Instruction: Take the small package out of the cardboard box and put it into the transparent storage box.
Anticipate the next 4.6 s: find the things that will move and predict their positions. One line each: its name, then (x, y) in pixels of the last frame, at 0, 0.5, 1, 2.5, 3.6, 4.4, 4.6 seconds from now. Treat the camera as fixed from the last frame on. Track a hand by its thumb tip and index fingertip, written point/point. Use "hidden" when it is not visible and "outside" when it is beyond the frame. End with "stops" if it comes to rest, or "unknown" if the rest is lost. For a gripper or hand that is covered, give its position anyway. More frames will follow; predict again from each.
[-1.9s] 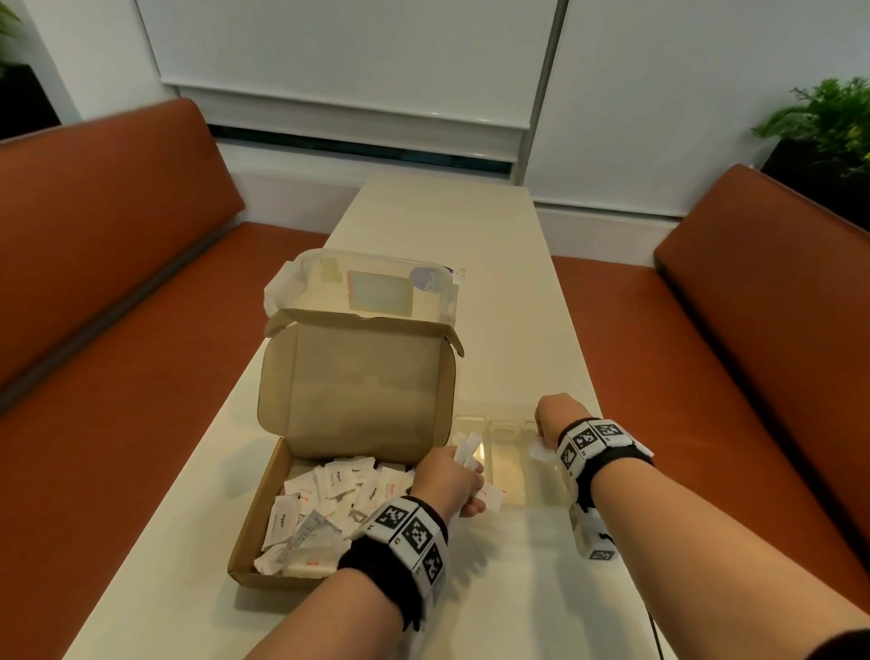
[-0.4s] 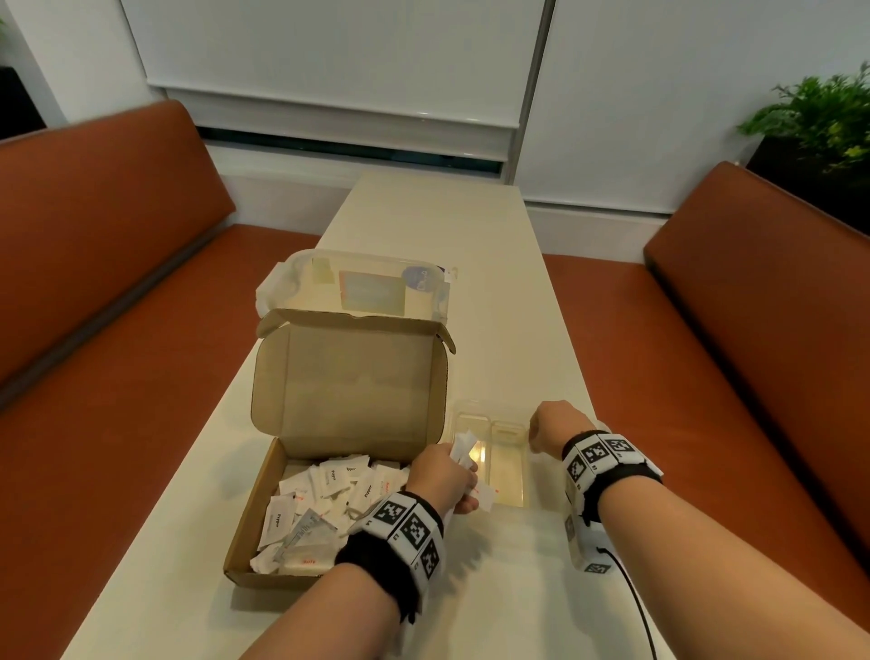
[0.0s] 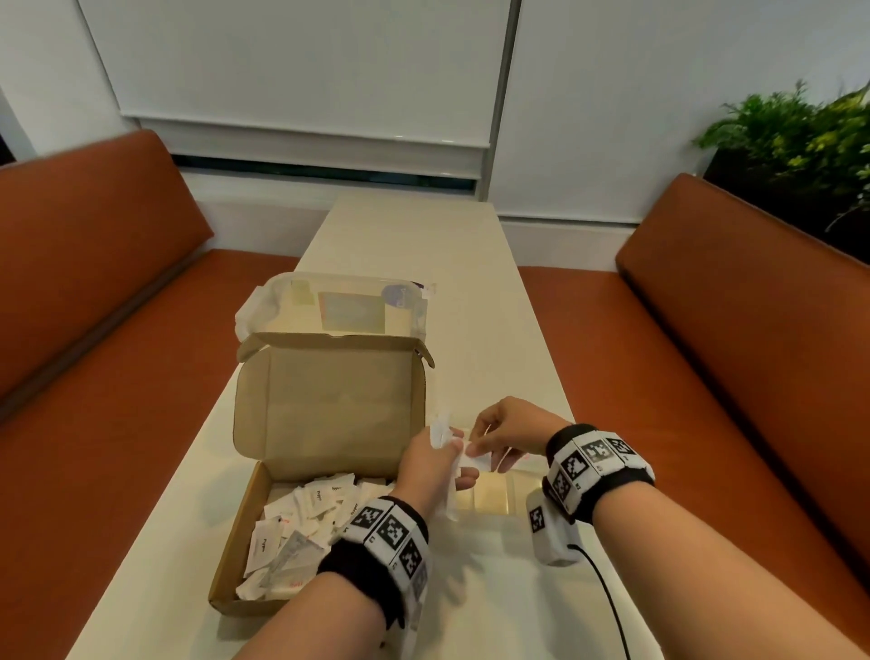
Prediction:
bunch of small white packets: (443, 442) (456, 430) (449, 439) (449, 471) (440, 441) (427, 442) (427, 440)
small white square packet: (474, 460) (493, 440) (495, 427) (519, 458) hidden (525, 462) (525, 462)
left hand: (455, 439)/(461, 434) (480, 438)/(477, 436) (472, 462)/(472, 455) (461, 497)/(463, 496) (454, 438)/(466, 436) (453, 448)/(452, 455) (453, 445)/(453, 453)
right hand: (467, 453)/(473, 450) (479, 429)/(482, 419) (502, 423)/(503, 421) (533, 441)/(530, 439) (475, 451)/(487, 448) (470, 446)/(475, 438) (473, 448)/(479, 437)

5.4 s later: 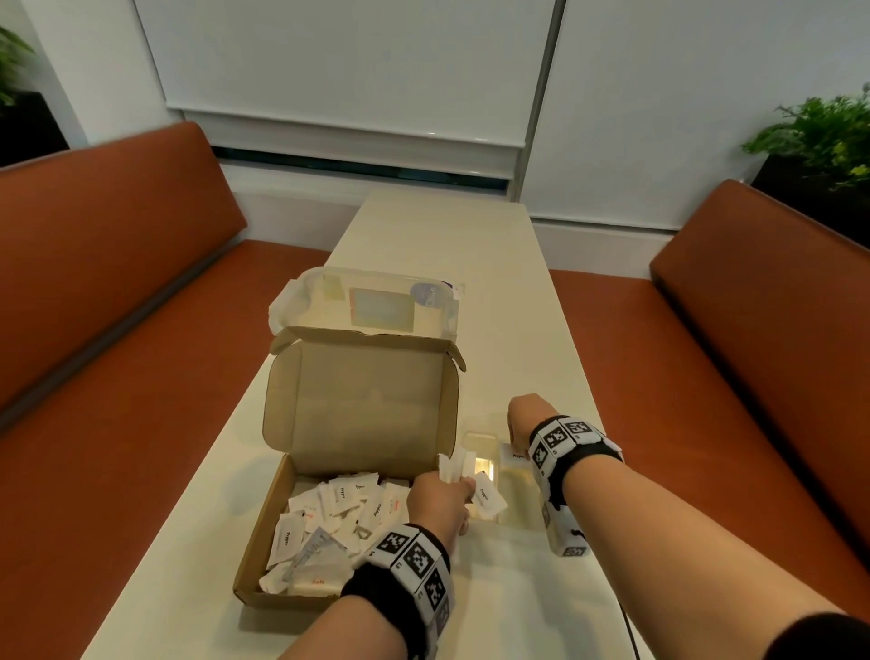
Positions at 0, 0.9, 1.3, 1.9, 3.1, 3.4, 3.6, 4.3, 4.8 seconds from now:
bunch of small white packets: (455, 467) (456, 468) (445, 463) (456, 465) (472, 464) (473, 461) (470, 476) (452, 428) (474, 420)
white packet with black print: (489, 495) (489, 502) (485, 478) (514, 456) hidden hidden (519, 471) stops
white stick packet: hidden hidden hidden hidden (482, 444) (488, 443) (493, 436) (498, 441) (504, 438)
left hand: (467, 481)/(465, 483) (470, 485)/(468, 491) (466, 476)/(468, 475) (467, 481)/(465, 483) (487, 432)/(505, 451) (491, 425)/(508, 446) (486, 432)/(498, 455) (487, 426)/(484, 434) (507, 424)/(505, 437)
right hand: (517, 428)/(518, 426) (519, 433)/(520, 435) (486, 471)/(495, 469) (520, 433)/(518, 430) (496, 430)/(493, 438) (493, 423)/(494, 432) (502, 416)/(506, 422) (510, 441)/(511, 434) (499, 446)/(497, 446)

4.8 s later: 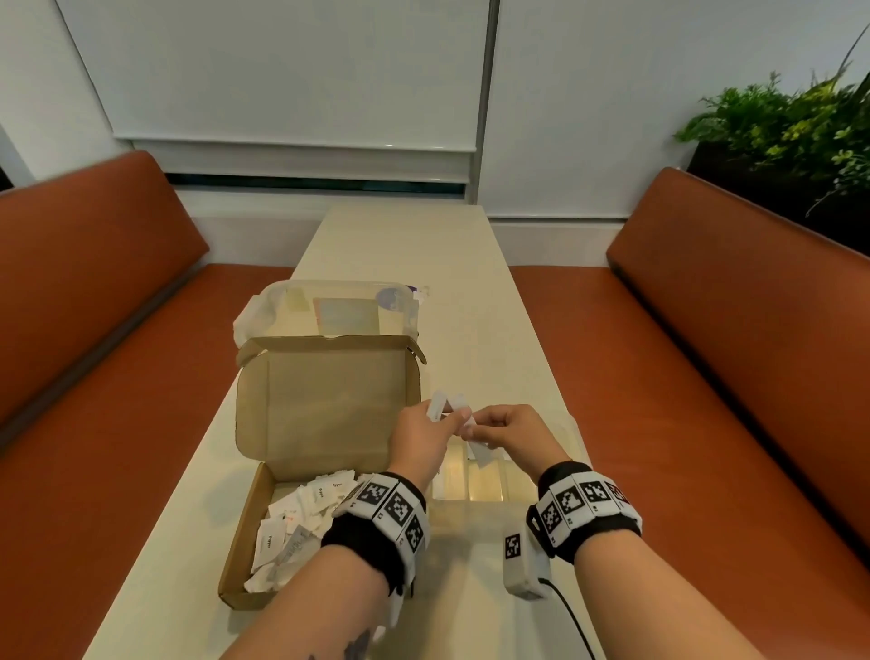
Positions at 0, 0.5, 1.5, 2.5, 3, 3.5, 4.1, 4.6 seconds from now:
bunch of small white packets: (436, 407) hidden hidden (392, 421) (397, 418) (381, 421) hidden hidden
white stick packet: (464, 419) (440, 463) (441, 477) stops
white stick packet: hidden hidden hidden (401, 434) (413, 425) (426, 409) (422, 423) (456, 449)
left hand: (468, 407)/(466, 419) (426, 479)/(414, 474) (432, 494)/(416, 488) (397, 405)/(415, 401) (390, 391)/(413, 399) (410, 416)/(416, 418) (436, 417)/(432, 422) (419, 427)/(419, 452)
right hand: (463, 428)/(460, 429) (464, 452)/(454, 448) (461, 456)/(455, 449) (407, 435)/(420, 428) (436, 441)/(421, 432) (448, 392)/(449, 396) (419, 400)/(429, 399) (458, 454)/(466, 443)

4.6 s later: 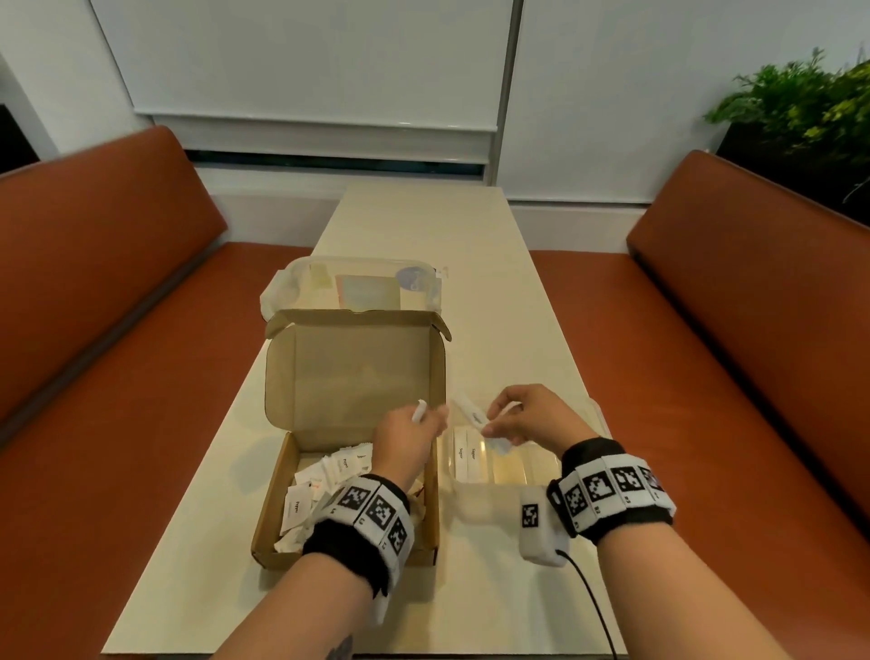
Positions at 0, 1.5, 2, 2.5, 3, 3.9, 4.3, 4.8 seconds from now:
white stick packet: (481, 423) (469, 448) stops
white stick packet: (420, 411) (445, 443) (435, 413) (422, 416) (438, 384) (487, 438) (462, 453) (465, 458)
left hand: (443, 402)/(443, 427) (451, 460)/(438, 462) (411, 355)/(456, 381) (389, 369)/(427, 358) (414, 392)/(425, 395) (453, 450)/(443, 451) (450, 455)/(442, 459) (445, 459)/(443, 457)
right hand: (482, 429)/(489, 419) (478, 456)/(478, 428) (457, 379)/(451, 400) (435, 432)/(435, 421) (459, 372)/(453, 372) (485, 431)/(486, 423) (470, 443)/(465, 435) (454, 461)/(461, 441)

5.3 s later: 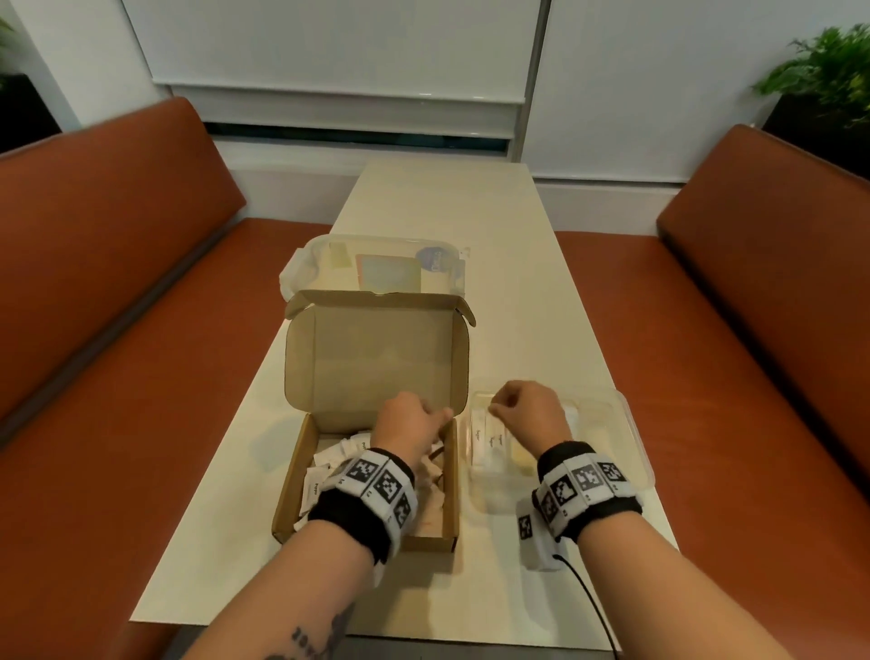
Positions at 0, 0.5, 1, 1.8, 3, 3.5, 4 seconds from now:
handful of small white packets: hidden hidden hidden (399, 374) (398, 390) (419, 392) (476, 399)
white packet with red print: hidden hidden hidden hidden (444, 368) (439, 401) (504, 403)
left hand: (450, 407)/(441, 425) (350, 436)/(347, 441) (348, 431)/(354, 431) (357, 349)/(371, 368) (405, 384)/(411, 377) (424, 382)/(442, 388) (490, 396)/(493, 385)
right hand: (490, 404)/(492, 402) (394, 467)/(399, 442) (399, 469)/(394, 444) (387, 374)/(400, 364) (455, 356)/(453, 359) (442, 385)/(443, 383) (505, 412)/(517, 410)

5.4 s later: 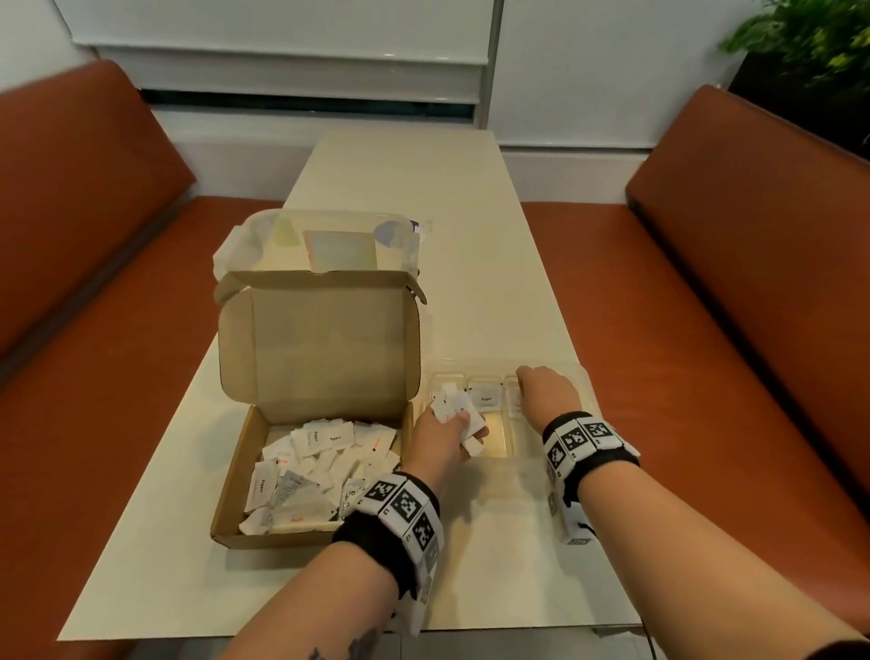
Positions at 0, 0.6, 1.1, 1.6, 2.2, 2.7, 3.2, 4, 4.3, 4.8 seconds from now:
handful of small white packets: (457, 412) (461, 407) (450, 397) (457, 388) (427, 386) (428, 386) (431, 388) (432, 395) (435, 383) (445, 375)
white stick packet: hidden hidden hidden hidden hidden hidden hidden hidden (465, 413) (491, 356)
left hand: (463, 413)/(462, 396) (473, 405)/(477, 396) (456, 386)/(466, 381) (483, 388)/(482, 392) (435, 373)/(454, 389) (437, 378)/(455, 392) (440, 380)/(456, 393) (436, 384)/(458, 394) (455, 377)/(473, 378) (453, 380)/(475, 371)
right hand: (533, 386)/(522, 388) (495, 377)/(498, 387) (500, 375)/(495, 381) (494, 378)/(491, 375) (494, 379)/(491, 380) (492, 378)/(487, 378) (492, 380)/(488, 385) (470, 383)/(470, 385) (453, 398)/(466, 391) (483, 369)/(490, 362)

